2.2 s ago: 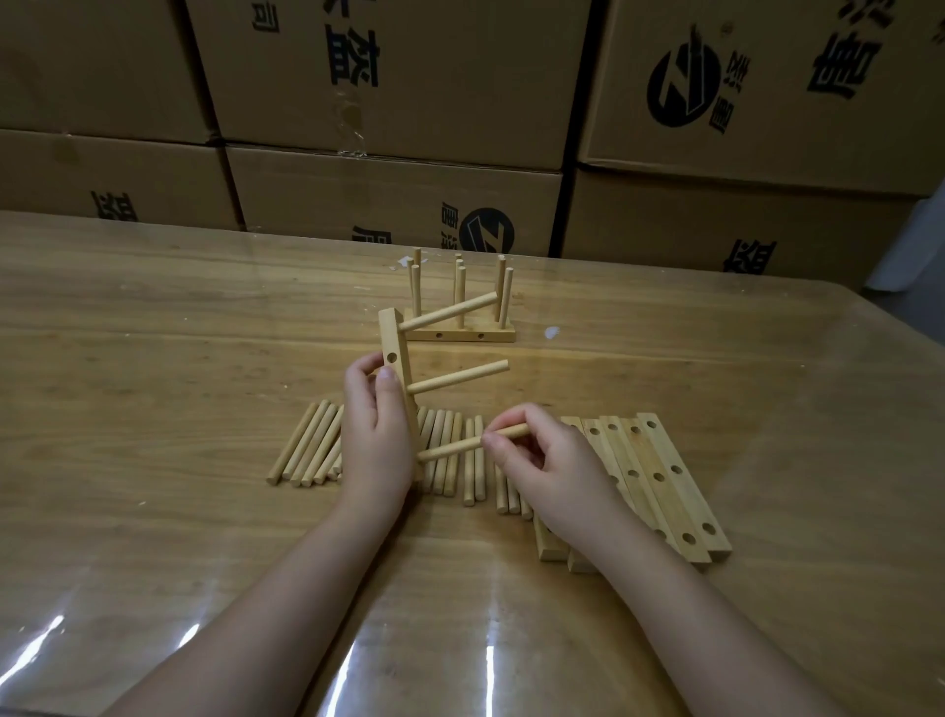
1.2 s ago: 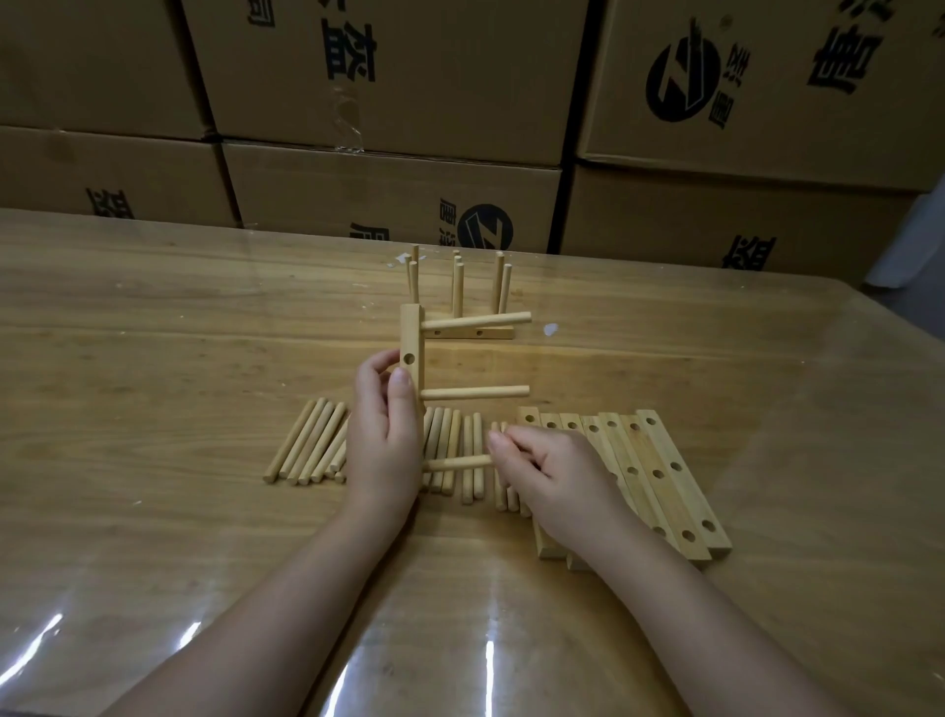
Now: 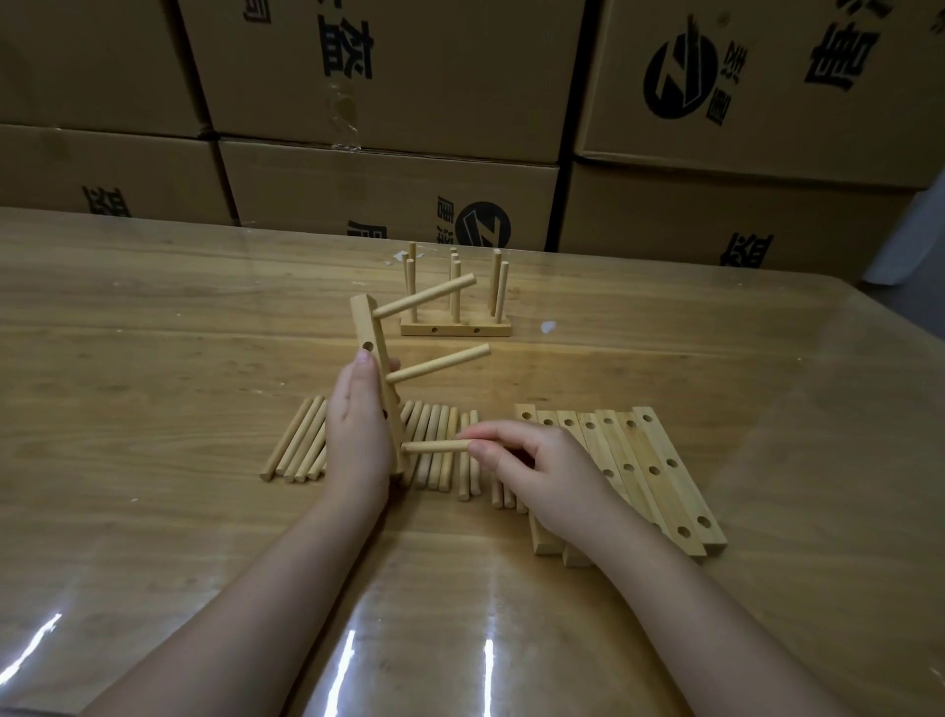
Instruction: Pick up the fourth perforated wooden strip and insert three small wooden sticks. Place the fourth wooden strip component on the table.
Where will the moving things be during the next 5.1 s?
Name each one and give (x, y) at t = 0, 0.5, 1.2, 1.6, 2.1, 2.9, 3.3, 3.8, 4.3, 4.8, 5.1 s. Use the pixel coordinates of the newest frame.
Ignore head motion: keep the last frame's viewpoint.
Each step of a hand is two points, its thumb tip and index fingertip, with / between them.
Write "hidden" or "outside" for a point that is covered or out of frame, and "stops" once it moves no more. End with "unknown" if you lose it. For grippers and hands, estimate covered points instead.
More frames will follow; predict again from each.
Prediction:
perforated wooden strip with pegs: (382, 381) (392, 380) (398, 375) (390, 370) (443, 384) (501, 402) (491, 362) (467, 340) (465, 333) (506, 329) (506, 329)
small wooden stick: (456, 445) (460, 452) (465, 454) (465, 449) (533, 393) (543, 338) (527, 317) (494, 308) (495, 303) (503, 305) (503, 305)
left hand: (357, 352)/(401, 361) (374, 353)/(413, 376) (387, 365)/(416, 379) (379, 365)/(408, 377) (431, 365)/(424, 350) (428, 406)/(423, 381) (424, 366)/(429, 371) (419, 342)/(412, 337) (422, 335)/(403, 326) (508, 269)/(490, 240) (505, 285)/(490, 283)
right hand: (469, 444)/(448, 437) (471, 446)/(448, 443) (472, 445)/(453, 451) (472, 439)/(453, 444) (553, 378)/(552, 358) (562, 378)/(568, 363) (583, 367)/(579, 360) (568, 371)/(549, 378) stops

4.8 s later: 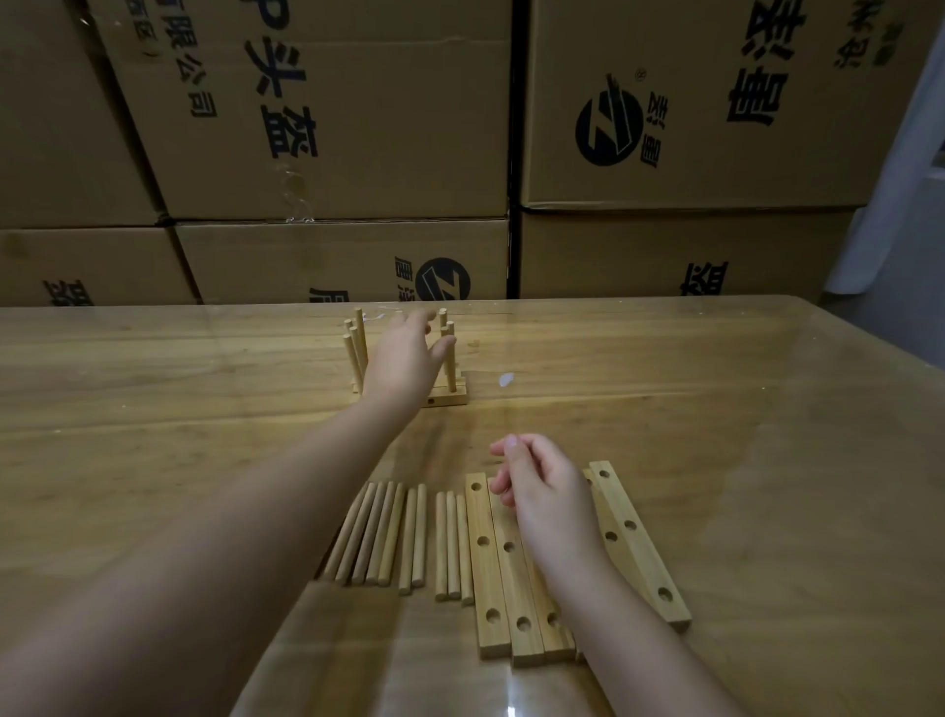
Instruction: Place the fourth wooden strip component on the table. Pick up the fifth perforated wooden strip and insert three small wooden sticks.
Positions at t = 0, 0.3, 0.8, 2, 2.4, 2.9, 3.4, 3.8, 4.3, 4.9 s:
perforated wooden strip with pegs: (434, 399) (434, 399) (445, 399) (392, 406) stops
perforated wooden strip: hidden hidden hidden hidden hidden (613, 502) (497, 478) (412, 477) (404, 492) (356, 474)
left hand: (450, 330)/(431, 302) (452, 345)/(439, 343) (453, 353)/(442, 353) (453, 355)/(437, 347) (388, 463)/(403, 448) (406, 480)/(419, 462) (437, 484)/(458, 478) (428, 476)/(436, 482) (415, 460)/(433, 475) (342, 439)/(392, 438)
right hand: (506, 437)/(483, 449) (506, 437)/(483, 451) (505, 437)/(482, 453) (510, 436)/(487, 448) (492, 489)/(491, 442) (600, 495)/(605, 426) (519, 446)/(551, 391) (460, 478)/(447, 457) (435, 492)/(434, 470) (388, 575)/(395, 493)

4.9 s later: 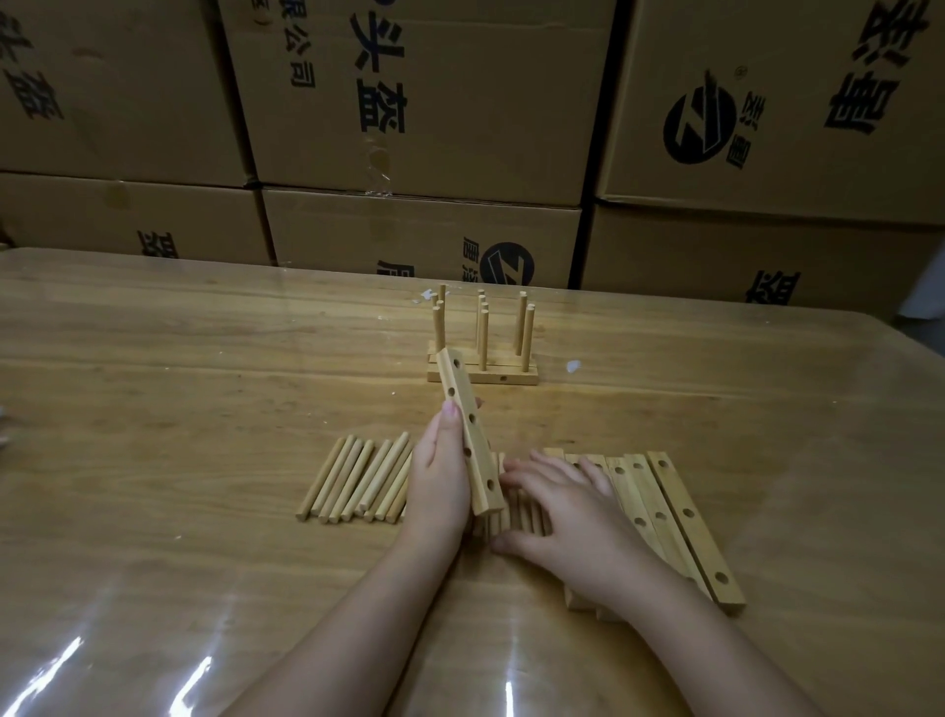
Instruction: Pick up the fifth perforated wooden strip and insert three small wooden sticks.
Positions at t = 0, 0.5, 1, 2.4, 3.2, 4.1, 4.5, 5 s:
perforated wooden strip: (471, 432) (479, 432) (475, 431) (473, 429) (495, 439) (509, 424) (519, 428) (528, 437)
small wooden stick: hidden hidden hidden hidden (553, 455) (580, 417) (613, 434) (588, 428)
left hand: (447, 400)/(489, 405) (460, 401)/(499, 412) (456, 400)/(495, 409) (451, 402)/(490, 407) (479, 408)/(513, 428) (504, 417)/(529, 402) (513, 421)/(538, 409) (526, 432)/(543, 417)
right hand: (480, 527)/(484, 456) (533, 463)/(511, 464) (485, 515)/(484, 470) (472, 552)/(471, 459) (585, 441)/(564, 439) (593, 432)/(597, 419) (609, 418)/(597, 402) (578, 436)/(572, 405)

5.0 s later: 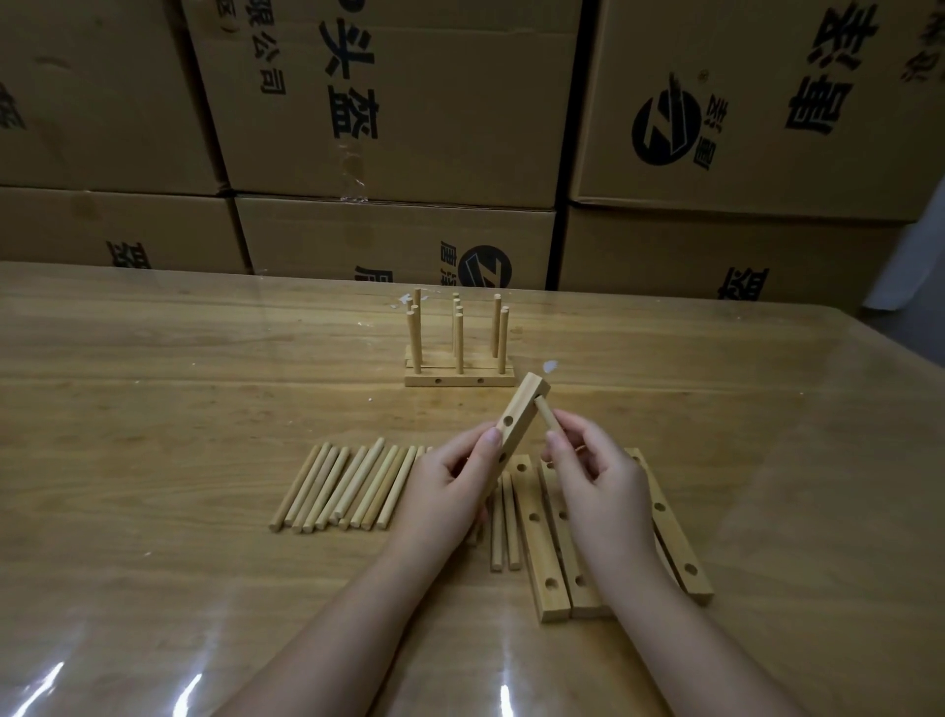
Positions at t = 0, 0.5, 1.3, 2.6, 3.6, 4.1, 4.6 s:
perforated wooden strip: (499, 439) (506, 444) (496, 439) (434, 425) (426, 425) (450, 432) (460, 435)
small wooden stick: (558, 427) (567, 429) (576, 427) (445, 331) (435, 331) (489, 346) (506, 354)
left hand: (496, 434)/(514, 419) (508, 444)/(514, 416) (496, 438)/(505, 415) (413, 398)/(451, 409) (408, 400)/(445, 405) (434, 403)/(464, 412) (446, 406)/(473, 418)
right hand: (548, 436)/(542, 405) (560, 436)/(555, 411) (593, 408)/(620, 363) (479, 504)/(467, 500) (544, 428)/(532, 430) (529, 436)/(514, 427) (526, 442)/(522, 428)

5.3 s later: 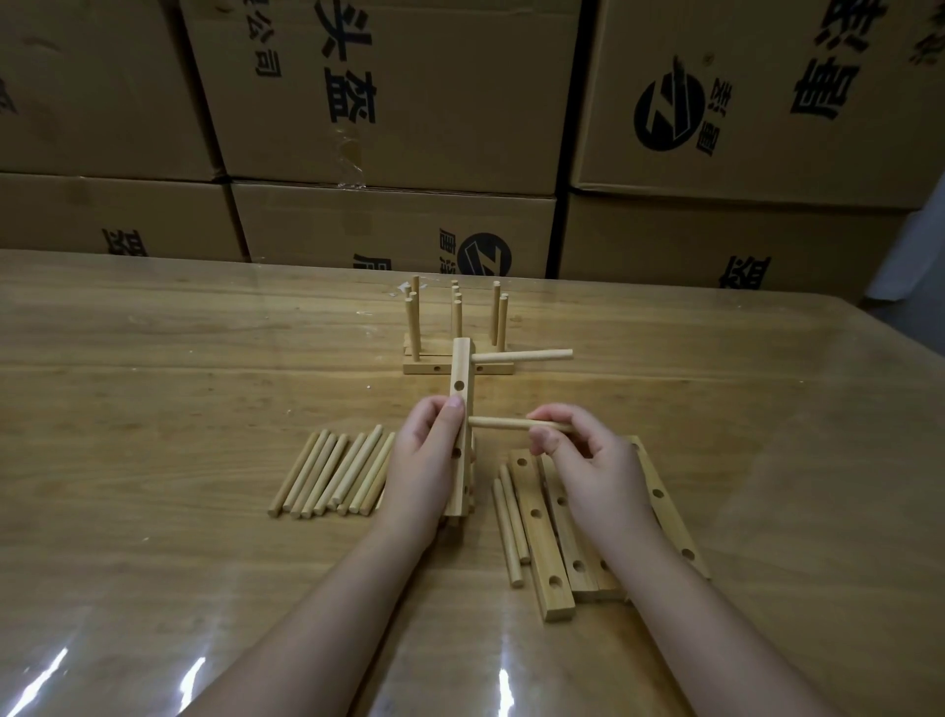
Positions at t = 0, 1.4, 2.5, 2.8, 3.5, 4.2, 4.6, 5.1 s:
perforated wooden strip: (461, 423) (466, 427) (437, 417) (436, 417) (443, 418) (419, 413) (411, 410) (419, 411)
small wooden stick: (523, 356) (533, 365) (460, 325) (461, 324) (471, 329) (431, 320) (434, 321) (460, 332)
small wooden stick: (521, 424) (527, 427) (476, 376) (477, 376) (486, 381) (454, 367) (457, 371) (477, 389)
small wooden stick: hidden hidden hidden hidden hidden (503, 431) (484, 457) (490, 459)
left hand: (459, 396)/(475, 410) (469, 399)/(482, 421) (416, 389)/(448, 406) (417, 388)/(447, 402) (424, 388)/(454, 405) (397, 387)/(432, 406) (387, 387)/(422, 402) (401, 388)/(429, 401)
right hand: (534, 427)/(524, 419) (531, 431)/(524, 423) (469, 499)/(455, 473) (469, 499)/(462, 470) (472, 491)/(461, 477) (511, 436)/(499, 429) (490, 455)/(467, 440) (492, 460)/(473, 450)

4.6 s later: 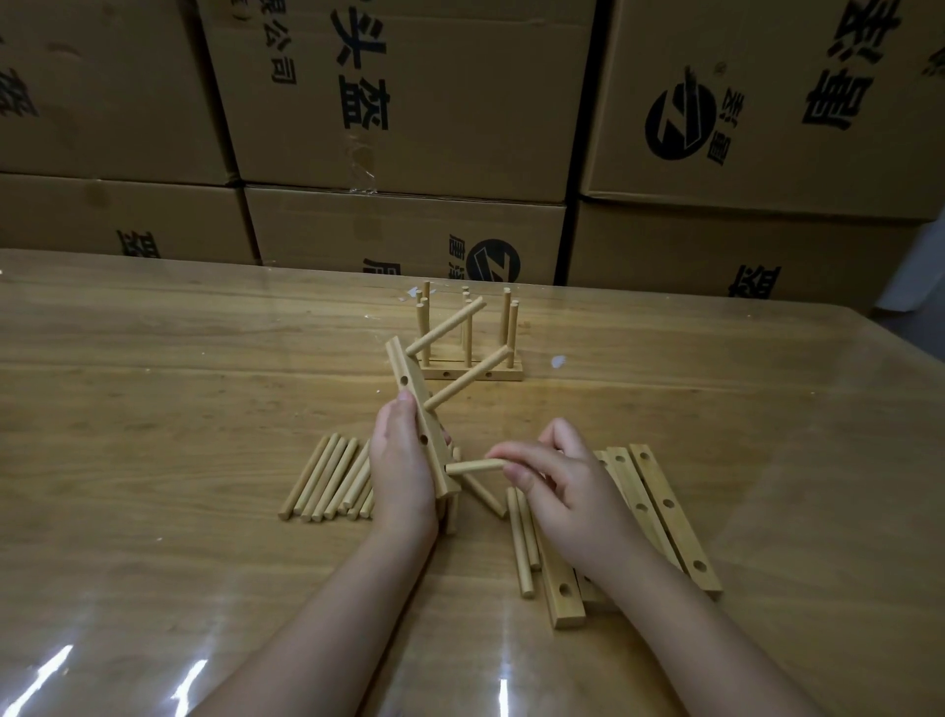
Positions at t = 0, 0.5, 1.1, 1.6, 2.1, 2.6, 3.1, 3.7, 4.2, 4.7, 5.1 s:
perforated wooden strip: (422, 415) (430, 417) (424, 418) (418, 416) (445, 403) (478, 409) (512, 411) (514, 414) (511, 418) (510, 421) (502, 408)
small wooden stick: (446, 327) (472, 339) (455, 333) (450, 336) (422, 314) (441, 327) (456, 344) (458, 347) (451, 351) (447, 361) (442, 350)
small wooden stick: (468, 377) (488, 395) (477, 385) (471, 389) (466, 343) (498, 351) (519, 351) (518, 354) (513, 359) (507, 364) (501, 356)
small wooden stick: (495, 464) (501, 466) (506, 449) (498, 453) (518, 385) (560, 379) (584, 361) (583, 363) (580, 365) (575, 366) (567, 361)
left hand: (399, 392)/(433, 408) (413, 393)/(441, 407) (407, 391)/(443, 399) (396, 393)/(428, 400) (434, 383)/(455, 387) (473, 407)/(478, 397) (452, 405)/(448, 381) (455, 377)/(474, 372) (446, 386)/(464, 381) (466, 417)/(473, 398) (447, 410)/(449, 408)
right hand: (501, 462)/(478, 447) (503, 467)/(484, 457) (553, 421)/(541, 419) (544, 433)/(533, 446) (540, 435)/(529, 416) (541, 431)/(543, 413) (581, 417)/(584, 398) (582, 416)/(588, 398) (579, 419)/(585, 398) (579, 419)/(587, 399) (582, 416)/(590, 391)

